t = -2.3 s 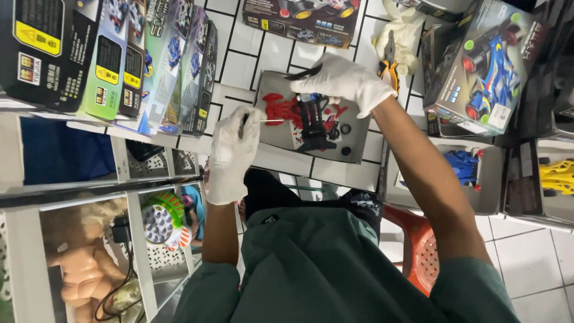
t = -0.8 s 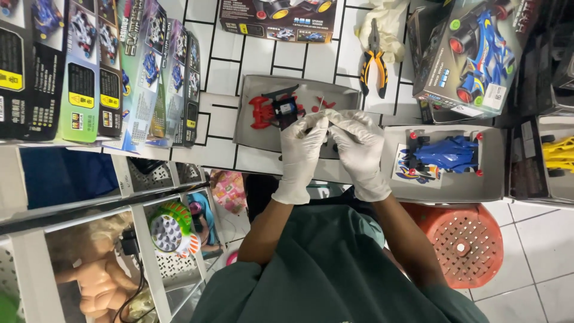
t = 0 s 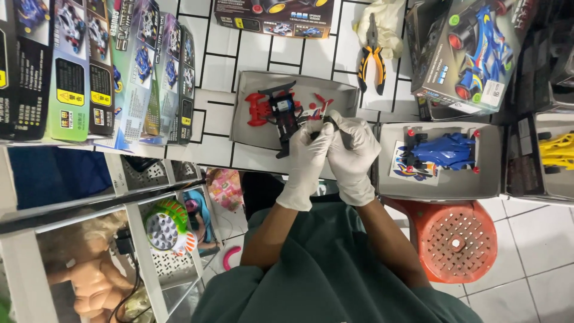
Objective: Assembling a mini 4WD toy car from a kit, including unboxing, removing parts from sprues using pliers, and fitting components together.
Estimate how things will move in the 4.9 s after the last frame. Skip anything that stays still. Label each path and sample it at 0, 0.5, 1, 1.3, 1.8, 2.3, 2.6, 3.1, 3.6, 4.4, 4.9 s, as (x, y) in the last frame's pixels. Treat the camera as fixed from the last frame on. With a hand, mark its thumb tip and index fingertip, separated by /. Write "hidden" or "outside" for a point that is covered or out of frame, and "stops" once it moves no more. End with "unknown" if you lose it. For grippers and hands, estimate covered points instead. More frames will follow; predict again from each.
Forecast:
black toy car chassis: (285, 117) (285, 117) (285, 117) (285, 117) (285, 117) (285, 117) (285, 117) (285, 117) (289, 108) (277, 137) (280, 125)
thin metal axle: (324, 117) (316, 125) hidden hidden hidden hidden hidden hidden hidden hidden hidden
left hand: (333, 126)/(334, 124) (306, 138)/(307, 120) (290, 140)/(296, 124) (302, 116)/(310, 102) (337, 115)/(326, 110) (340, 120)/(331, 116) (341, 125)/(337, 118) (316, 120)/(309, 108) (286, 118)/(267, 107) (283, 125)/(285, 115) (286, 118)/(284, 106)
right hand: (328, 119)/(331, 119) (329, 121)/(322, 118) (344, 117)/(346, 100) (311, 133)/(316, 109) (325, 127)/(328, 127) (332, 128)/(336, 127) (344, 128)/(347, 135) (344, 124)/(330, 118) (292, 126)/(297, 115) (291, 130)/(282, 115) (295, 113)/(295, 108)

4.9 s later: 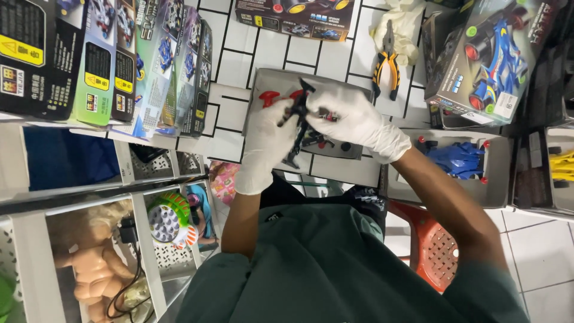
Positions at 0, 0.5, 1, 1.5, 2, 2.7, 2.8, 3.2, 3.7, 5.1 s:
black toy car chassis: (299, 124) (297, 120) (293, 121) (292, 116) (294, 122) (293, 111) (293, 110) (293, 105) (280, 99) (280, 99)
orange and black pliers: (387, 57) (387, 57) (387, 57) (387, 57) (387, 57) (387, 57) (387, 57) (387, 57) (388, 51) (333, 163)
left hand: (299, 118)/(298, 106) (293, 117)/(292, 112) (288, 117)/(286, 113) (295, 110)/(288, 108) (295, 114)/(290, 113) (301, 94)/(298, 92) (310, 104)/(306, 102) (279, 98)/(289, 92) (324, 124)/(326, 125) (311, 145)/(314, 134)
right hand: (309, 114)/(310, 109) (298, 116)/(301, 109) (293, 124)/(294, 105) (325, 102)/(317, 90) (301, 119)/(298, 116) (353, 90)/(357, 107) (357, 93)/(358, 106) (376, 79)/(373, 92) (375, 68)/(393, 63) (343, 183)/(334, 160)

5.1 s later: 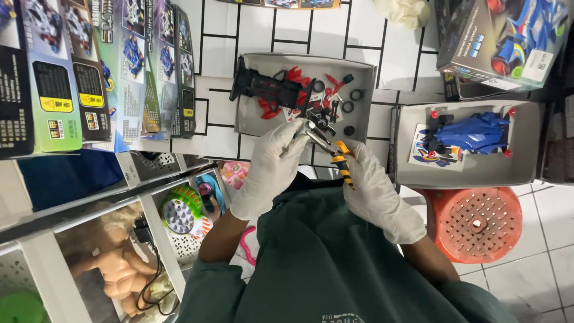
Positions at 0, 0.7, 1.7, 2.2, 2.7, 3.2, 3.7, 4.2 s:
orange and black pliers: (335, 152) (329, 150) (338, 149) (335, 152) (338, 145) (368, 154) (392, 30) (389, 36)
left hand: (308, 137)/(311, 125) (314, 125)/(312, 109) (316, 130)/(312, 116) (319, 128)/(315, 116) (332, 116)/(329, 100) (335, 112)/(333, 84) (295, 115)/(292, 104) (256, 116)/(227, 103)
right hand: (348, 171)/(336, 148) (335, 176)/(331, 155) (345, 170)/(337, 153) (345, 174)/(334, 158) (338, 167)/(347, 149) (350, 169)/(348, 162) (381, 41)/(415, 33) (356, 116)/(368, 100)

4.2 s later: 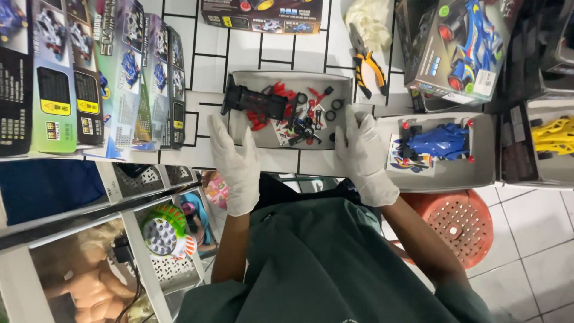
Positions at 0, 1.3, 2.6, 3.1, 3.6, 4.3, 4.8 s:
black toy car chassis: (258, 102) (276, 125) (274, 112) stops
gray cardboard tray of kit parts: (290, 110) (283, 107) (281, 106) (285, 102) (286, 103) (282, 101) (288, 95)
left hand: (247, 129)/(220, 117) (280, 123)/(270, 113) (280, 148)/(213, 112) (282, 145)/(227, 113) (277, 143)/(226, 114) (274, 140)/(235, 114) (276, 136)/(220, 113)
right hand: (339, 129)/(348, 115) (352, 107)/(354, 103) (342, 114)/(345, 103) (349, 109)/(344, 91) (346, 105)/(347, 86) (333, 87)/(343, 82) (350, 76)/(343, 67)

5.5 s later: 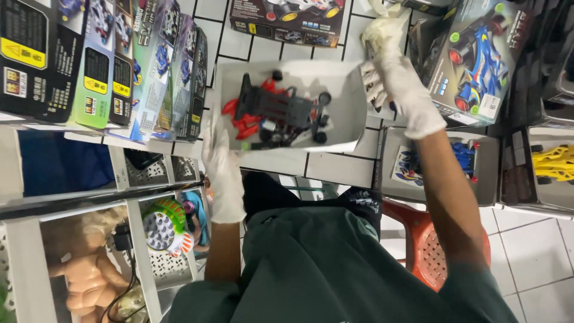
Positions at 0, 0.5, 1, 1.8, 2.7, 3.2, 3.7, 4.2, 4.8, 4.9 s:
gray cardboard tray of kit parts: (291, 105) (296, 131) (297, 125) (300, 114) hidden hidden hidden hidden hidden hidden
box lid with blue Cruiser car artwork: (370, 85) (302, 51) (303, 102) (381, 167) (300, 129) (311, 120) (315, 122) (313, 121) (319, 118) (318, 113)
left hand: (226, 132)/(211, 121) (245, 145)/(231, 129) (247, 141)/(240, 128) (230, 127)/(245, 112) (254, 135)/(235, 121) (272, 123)/(252, 113) (265, 163)/(248, 125) (270, 145)/(253, 114) (268, 150)/(253, 112) (264, 164)/(250, 113)
right hand: (378, 52)/(357, 71) (359, 69)/(363, 16) (366, 147)/(360, 130) (367, 115)/(356, 107) (337, 144)/(343, 124) (356, 127)/(359, 119) (358, 130)/(357, 126) (355, 127)/(364, 112) (365, 126)/(369, 120) (364, 125)/(369, 120)

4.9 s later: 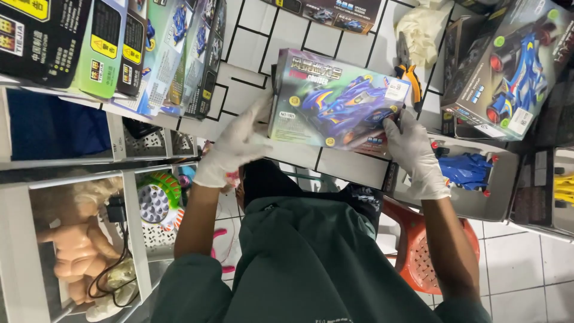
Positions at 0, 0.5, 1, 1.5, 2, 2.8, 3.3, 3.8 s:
box lid with blue Cruiser car artwork: (339, 104) (330, 112) (330, 119) (320, 128) (318, 131) (347, 59) outside outside
left hand: (278, 154)/(266, 95) (285, 124)/(265, 98) (290, 83)/(278, 58) (345, 95)/(367, 81) (365, 79)/(369, 69) (299, 74)/(290, 47) outside outside
right hand: (384, 122)/(388, 117) (370, 111)/(376, 111) (377, 83)/(382, 93) (366, 85)/(371, 83) (371, 83)/(373, 79) (404, 58)/(400, 70) outside outside

